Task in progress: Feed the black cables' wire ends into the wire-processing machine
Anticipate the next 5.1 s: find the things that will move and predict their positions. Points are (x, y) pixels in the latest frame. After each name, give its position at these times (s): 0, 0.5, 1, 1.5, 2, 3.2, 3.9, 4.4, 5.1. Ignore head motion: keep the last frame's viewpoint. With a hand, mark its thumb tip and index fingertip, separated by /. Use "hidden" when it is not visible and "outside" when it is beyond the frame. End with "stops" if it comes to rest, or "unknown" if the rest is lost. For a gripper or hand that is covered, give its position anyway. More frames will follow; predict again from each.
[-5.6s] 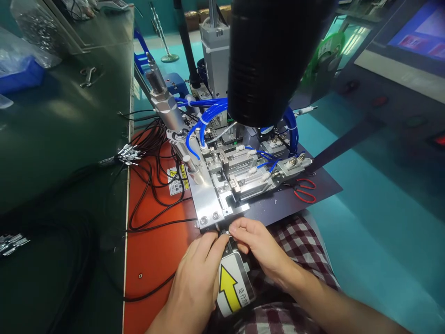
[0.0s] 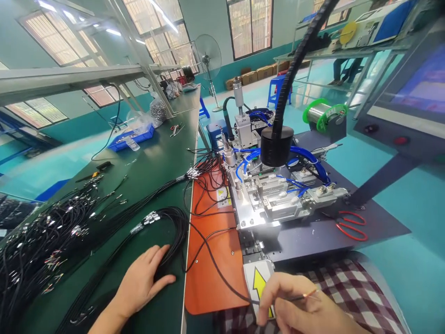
black cable: (217, 268) (211, 269) (202, 267) (209, 258) (210, 256) stops
left hand: (174, 279)/(171, 251) (202, 266)/(200, 251) unknown
right hand: (273, 303)/(269, 320) (239, 290)/(244, 303) (259, 290)/(261, 286) (277, 267)/(277, 272) (268, 260)/(274, 272) (264, 254)/(271, 266) (268, 253)/(271, 262) (266, 264)/(271, 275) (264, 257)/(268, 267)

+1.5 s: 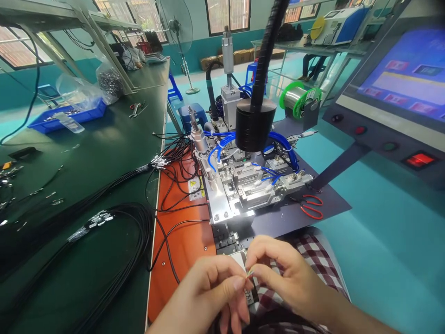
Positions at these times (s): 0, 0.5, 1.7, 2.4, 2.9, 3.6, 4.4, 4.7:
black cable: (172, 266) (174, 263) (174, 259) stops
left hand: (248, 272)/(247, 289) (245, 262)/(242, 268) (239, 252)/(239, 262) (242, 253)/(239, 267) (240, 252)/(236, 263) (239, 251)/(236, 262) (240, 253)/(237, 262) (242, 254)/(238, 264)
right hand: (251, 261)/(251, 266) (241, 258)/(247, 267) (238, 249)/(244, 259) (242, 247)/(245, 255) (240, 258)/(244, 268) (237, 251)/(241, 260) (239, 252)/(243, 263) (241, 246)/(243, 255)

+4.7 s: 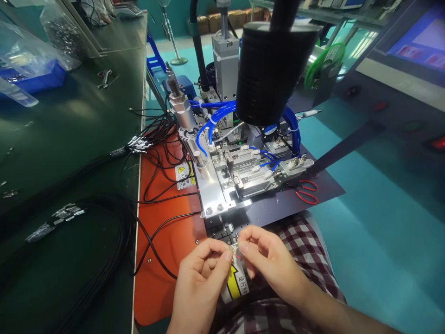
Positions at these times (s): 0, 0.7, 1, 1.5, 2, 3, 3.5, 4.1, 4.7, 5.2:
black cable: (158, 260) (159, 250) (160, 231) (161, 226) stops
left hand: (238, 251)/(232, 261) (228, 252)/(238, 244) (220, 241)/(231, 231) (216, 244)/(229, 229) (217, 242)/(230, 228) (219, 241)/(231, 229) (215, 245)/(231, 229) stops
right hand: (235, 242)/(238, 250) (236, 235)/(242, 245) (234, 223)/(238, 231) (233, 222)/(237, 230) (235, 222)/(238, 230) stops

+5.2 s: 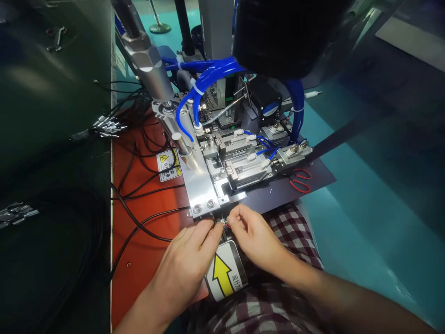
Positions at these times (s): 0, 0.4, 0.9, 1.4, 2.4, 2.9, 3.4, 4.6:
left hand: (205, 244)/(222, 225) (204, 242)/(222, 224) (204, 244)/(223, 224) (200, 247)/(222, 224) (205, 245)/(217, 226) (207, 242)/(218, 227) (194, 250)/(212, 231) (178, 259)/(194, 238)
right hand: (230, 217)/(232, 227) (226, 217)/(230, 225) (226, 213)/(228, 221) (225, 215)/(228, 224) (226, 229)/(229, 235) (230, 221)/(230, 230) (226, 212)/(231, 225) (222, 216)/(228, 226)

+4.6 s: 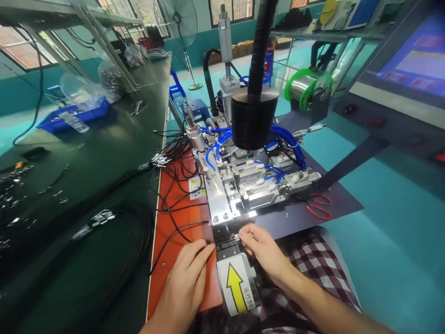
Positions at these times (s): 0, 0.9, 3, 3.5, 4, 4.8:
black cable: hidden hidden (207, 287) (198, 298) (187, 311) (158, 302)
looped bundle of black cables: (136, 212) (136, 212) (136, 212) (154, 228) (156, 208) (156, 208)
left hand: (201, 262)/(214, 246) (197, 266)/(211, 248) (200, 280)/(210, 264) outside/(137, 307) (175, 311)/(178, 278) (241, 284)/(241, 256)
right hand: (237, 229)/(242, 240) (263, 245)/(262, 257) unknown

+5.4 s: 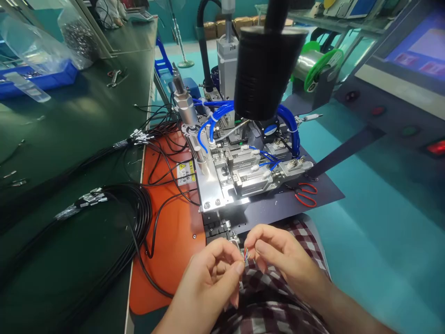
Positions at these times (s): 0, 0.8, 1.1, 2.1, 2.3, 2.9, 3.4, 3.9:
left hand: (251, 259)/(243, 270) (244, 254)/(239, 256) (242, 252)/(242, 255) (236, 250)/(234, 262) (233, 246)/(234, 263) (233, 245)/(234, 258) stops
right hand: (249, 243)/(248, 253) (249, 239)/(249, 245) (248, 240)/(245, 248) (237, 263)/(242, 273) (236, 261)/(241, 272) (237, 250)/(241, 259) (236, 251)/(239, 257) (234, 249)/(239, 258)

